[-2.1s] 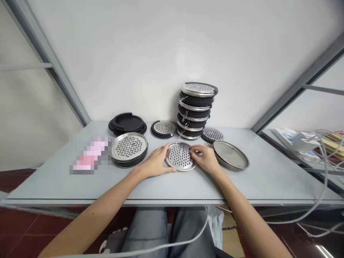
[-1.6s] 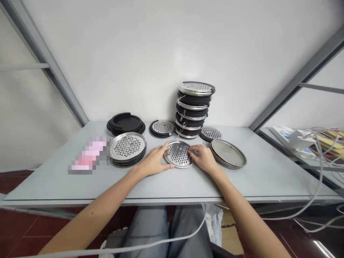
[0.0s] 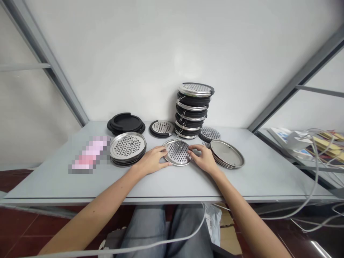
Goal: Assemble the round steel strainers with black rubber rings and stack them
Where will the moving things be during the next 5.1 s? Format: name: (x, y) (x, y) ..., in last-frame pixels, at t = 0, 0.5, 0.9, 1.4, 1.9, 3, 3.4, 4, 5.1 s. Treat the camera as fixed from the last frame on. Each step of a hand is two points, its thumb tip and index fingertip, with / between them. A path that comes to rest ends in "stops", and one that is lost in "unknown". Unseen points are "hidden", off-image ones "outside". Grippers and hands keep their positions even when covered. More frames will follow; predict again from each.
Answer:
round steel pan with perforated insert: (178, 153) (174, 153) (175, 154) (177, 161) (176, 157) (176, 158) (176, 159) (174, 155) (175, 151)
left hand: (172, 165)/(170, 154) (172, 165)/(168, 158) (173, 168)/(167, 160) (174, 178)/(176, 147) (174, 175)/(172, 146) (175, 176)/(173, 146) (174, 177)/(173, 147) (175, 169)/(170, 147) (172, 163)/(173, 148)
right hand: (190, 151)/(188, 149) (185, 155)/(183, 150) (186, 155)/(184, 151) (185, 156)/(179, 151) (176, 149)/(173, 145) (175, 148)/(172, 146) (175, 148)/(171, 147) (182, 145)/(181, 149) (186, 147)/(181, 145)

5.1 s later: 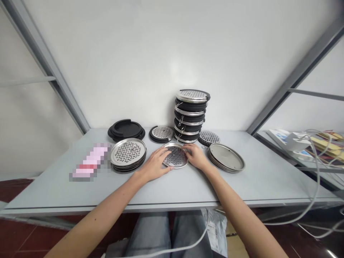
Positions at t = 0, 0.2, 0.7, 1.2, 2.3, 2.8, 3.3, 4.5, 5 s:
perforated steel strainer lid: (128, 153) (128, 153) (128, 153) (128, 153) (133, 151) (176, 126) (192, 138) (194, 141) (181, 153)
left hand: (173, 168)/(173, 153) (171, 166)/(172, 154) (171, 164)/(172, 155) (155, 148)/(155, 143) (142, 142)/(139, 146) (176, 128)/(173, 134) (200, 142)/(198, 148) (172, 164)/(169, 147) (162, 156)/(166, 144)
right hand: (185, 151)/(180, 149) (185, 151)/(181, 149) (185, 152)/(180, 150) (185, 151)/(181, 150) (185, 151)/(182, 148) (183, 154)/(190, 130) (184, 150)/(183, 134) (206, 143)/(189, 134) (181, 169)/(177, 145)

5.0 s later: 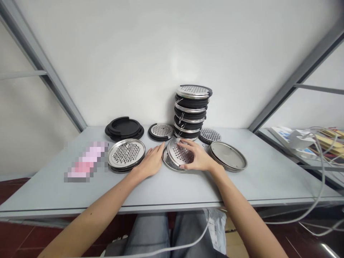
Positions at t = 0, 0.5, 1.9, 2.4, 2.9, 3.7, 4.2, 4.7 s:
perforated steel strainer lid: (181, 152) (177, 156) (177, 156) (178, 154) (178, 155) (177, 158) (175, 160) (173, 159)
right hand: (181, 168)/(177, 143) (177, 172)/(174, 148) (182, 148)/(181, 142) (185, 144)/(185, 139) (185, 145)/(183, 138) (180, 148)/(181, 148) (178, 151)/(182, 147) (174, 159)/(172, 147)

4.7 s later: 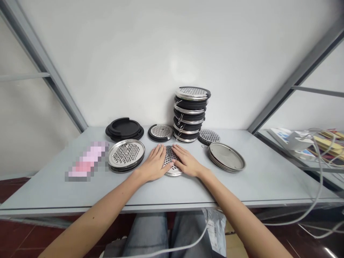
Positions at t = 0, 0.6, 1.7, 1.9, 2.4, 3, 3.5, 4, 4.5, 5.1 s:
perforated steel strainer lid: (172, 160) (172, 158) (174, 141) (174, 142) (177, 145) (176, 148) (175, 148) (174, 148) (176, 150) (179, 152)
left hand: (173, 163)/(166, 148) (176, 173)/(168, 148) (165, 147)/(167, 142) (164, 146)/(164, 139) (166, 151)/(168, 145) (170, 156)/(173, 148) (169, 157)/(172, 149) (169, 160)/(171, 151) (143, 136)/(147, 133) (122, 135)/(125, 134)
right hand: (173, 159)/(171, 147) (177, 153)/(173, 146) (183, 147)/(182, 142) (186, 146)/(185, 141) (184, 149)/(183, 140) (181, 152)/(180, 144) (183, 150)/(181, 145) (184, 159)/(177, 150) (194, 161)/(181, 149) (182, 151)/(178, 150)

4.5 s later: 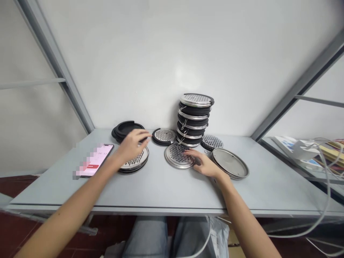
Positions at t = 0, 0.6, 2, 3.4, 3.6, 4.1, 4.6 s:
left hand: (149, 139)/(152, 137) (128, 137)/(130, 137) (122, 133)/(132, 132) (122, 128)/(132, 129) (121, 126)/(131, 125) (128, 138)/(132, 133) (129, 132)/(127, 130)
right hand: (197, 167)/(184, 154) (185, 156)/(181, 155) (186, 157)/(183, 155) (186, 159)/(182, 155) stops

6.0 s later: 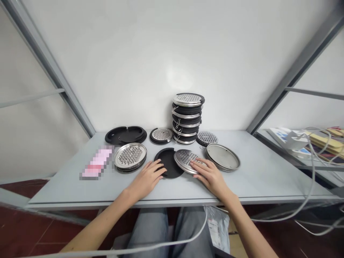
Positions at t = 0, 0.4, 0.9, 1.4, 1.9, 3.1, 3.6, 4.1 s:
perforated steel strainer lid: (189, 161) (181, 161) (180, 164) (181, 162) (181, 164) stops
black rubber ring holder: (169, 163) (169, 162) (171, 160) (173, 159) (173, 162) (176, 164) (178, 165) (178, 166)
left hand: (163, 178)/(169, 171) (168, 179)/(165, 160) (170, 174)/(171, 158) (169, 179)/(175, 164) (169, 181)/(176, 167) (177, 175)/(171, 156) (181, 187)/(169, 154) (181, 184)/(169, 156)
right hand: (195, 175)/(190, 164) (193, 180)/(187, 167) (194, 177)/(191, 160) (195, 176)/(196, 160) (193, 174)/(194, 161) (186, 168)/(188, 158) (186, 169)/(193, 158) (187, 168)/(193, 157)

